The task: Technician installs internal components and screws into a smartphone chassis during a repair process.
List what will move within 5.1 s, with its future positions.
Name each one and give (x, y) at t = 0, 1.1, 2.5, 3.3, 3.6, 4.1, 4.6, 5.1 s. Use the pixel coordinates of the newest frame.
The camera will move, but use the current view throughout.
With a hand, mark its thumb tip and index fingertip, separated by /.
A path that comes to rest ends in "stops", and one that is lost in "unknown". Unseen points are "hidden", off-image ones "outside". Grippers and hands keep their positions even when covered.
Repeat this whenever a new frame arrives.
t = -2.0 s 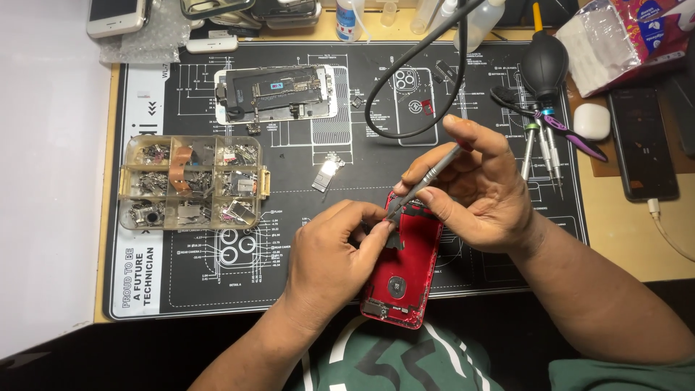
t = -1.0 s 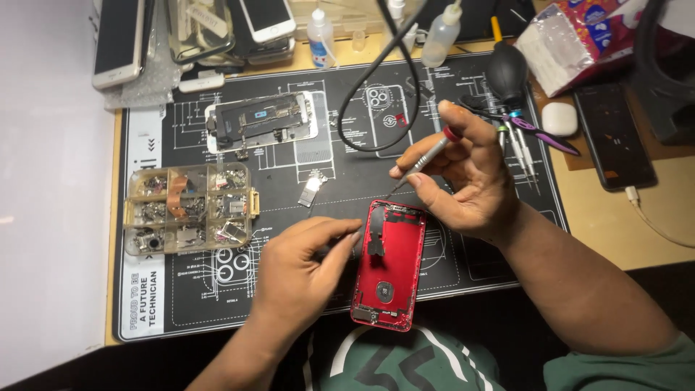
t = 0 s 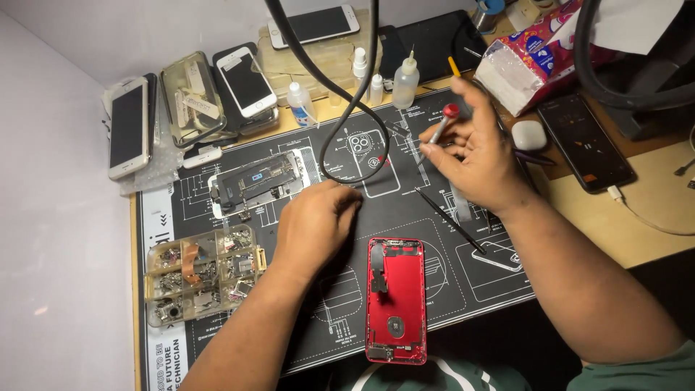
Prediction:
silver precision screwdriver with red cap: (439, 131) (430, 143) (433, 192) (434, 194) (432, 195) (437, 190) stops
left hand: (356, 205)/(359, 200) (324, 200)/(341, 180) (370, 209)/(370, 208) stops
right hand: (427, 149)/(450, 86) (411, 155)/(406, 153) (401, 206)/(394, 201) (404, 208)/(395, 204) (400, 209)/(392, 205) (411, 204)/(401, 197) stops

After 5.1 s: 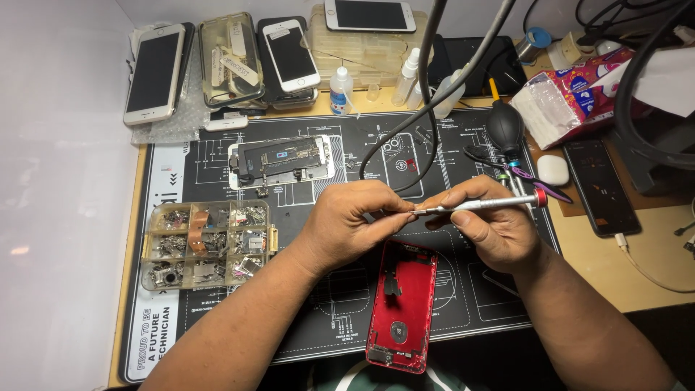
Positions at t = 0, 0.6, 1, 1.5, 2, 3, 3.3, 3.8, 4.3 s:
silver precision screwdriver with red cap: (483, 204) (482, 201) (481, 202) (441, 227) (427, 229) (406, 233) (400, 234) (403, 233) hidden
left hand: (409, 213)/(410, 212) (408, 213)/(410, 212) (409, 215)/(409, 208) (377, 273)/(379, 269) (376, 272)/(382, 271) (374, 269)/(381, 265) stops
right hand: (455, 213)/(446, 204) (451, 211)/(445, 204) (450, 210)/(443, 203) (418, 240)/(413, 239) (408, 237)/(402, 238) (401, 247)/(398, 196) (398, 248)/(393, 211) (401, 236)/(397, 215) (403, 235)/(395, 215)

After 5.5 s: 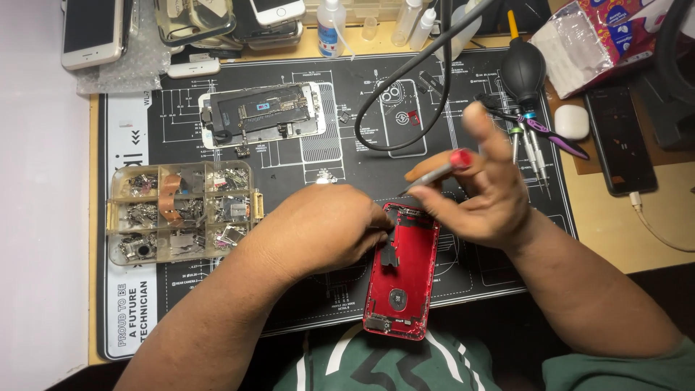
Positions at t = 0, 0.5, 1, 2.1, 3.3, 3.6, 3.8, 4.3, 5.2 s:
silver precision screwdriver with red cap: (432, 176) (453, 164) (413, 158) (459, 142) (461, 147) (461, 149) (466, 160) (437, 186) (435, 187)
left hand: (378, 236)/(373, 238) (387, 225)/(371, 229) (332, 162)/(329, 160) (380, 174)/(385, 169) (379, 172)/(384, 168) (381, 177)/(381, 165) (367, 197)/(367, 184) (383, 222)/(375, 199) (379, 219)/(377, 196)
right hand: (420, 194)/(443, 146) (433, 177)/(430, 161) (387, 162)/(385, 154) (447, 145)/(437, 141) (448, 152)/(441, 144) (449, 151)/(442, 145) (437, 173)/(434, 165) (418, 195)/(412, 191) (417, 194)/(411, 193)

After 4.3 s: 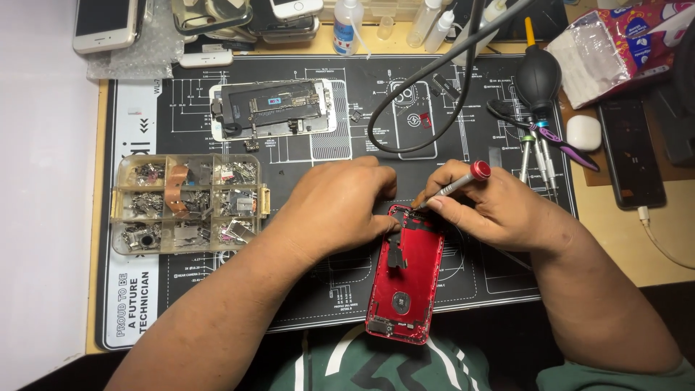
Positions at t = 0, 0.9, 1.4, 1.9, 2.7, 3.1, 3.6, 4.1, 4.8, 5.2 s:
silver precision screwdriver with red cap: (450, 188) (447, 189) (447, 186) (448, 171) (444, 171) (445, 170) (446, 172) (451, 179) (450, 180) (448, 193)

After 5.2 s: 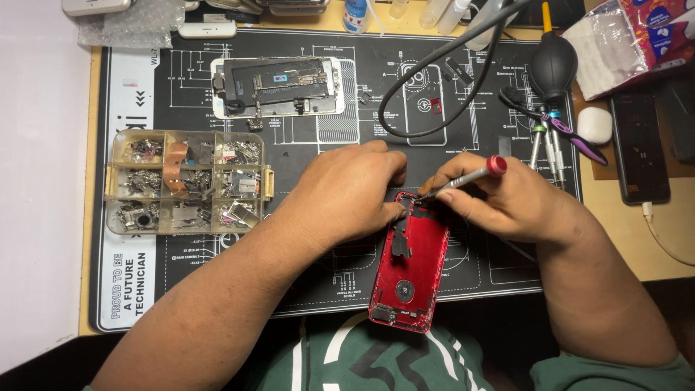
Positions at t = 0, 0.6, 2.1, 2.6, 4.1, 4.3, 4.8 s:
silver precision screwdriver with red cap: (460, 181) (434, 196) (441, 189) (487, 157) (510, 124) (522, 119) (542, 119)
red phone chassis: (409, 263) (409, 263) (409, 263) (409, 263) (413, 264) (414, 267) (428, 256)
left hand: (397, 208)/(393, 183) (397, 208)/(393, 182) (398, 210)/(393, 184) (400, 210)/(393, 185) (391, 234)/(386, 223) (401, 232)/(385, 224) (417, 308)/(421, 257)
right hand: (439, 193)/(427, 182) (425, 204)/(430, 173) (433, 197)/(439, 163) (472, 170)/(512, 118) (498, 136)/(561, 58) (511, 127)/(579, 50) (533, 122)/(610, 46)

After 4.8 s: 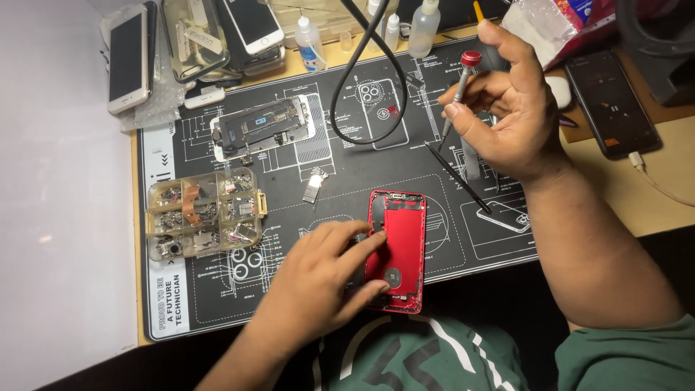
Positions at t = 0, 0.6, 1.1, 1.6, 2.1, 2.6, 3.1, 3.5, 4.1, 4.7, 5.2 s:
silver precision screwdriver with red cap: (456, 100) (462, 98) (467, 102) (477, 113) (471, 127) (489, 139) (491, 139) (501, 146) (498, 144) (486, 149) (467, 156)
clear compartment box of small parts: (204, 213) (204, 213) (204, 213) (204, 213) (193, 215) (210, 216) (237, 217) stops
left hand: (386, 282)/(382, 237) (369, 302)/(391, 272) (413, 307)/(396, 277) (169, 239)/(173, 226) (108, 202)/(121, 196) (176, 203)/(165, 175) (232, 221)/(180, 182) (292, 274)/(276, 295) (235, 266)/(240, 264) (204, 234)/(201, 247) (199, 231)/(190, 241)
right hand: (452, 104)/(482, 30) (458, 104)/(492, 26) (453, 108)/(462, 89) (467, 116)/(472, 112) (453, 139)/(454, 139) (484, 144)/(483, 138) (496, 144)/(493, 134) (506, 145)/(501, 140) (499, 146)/(496, 143) (494, 151)/(489, 144) (471, 162)/(467, 151)

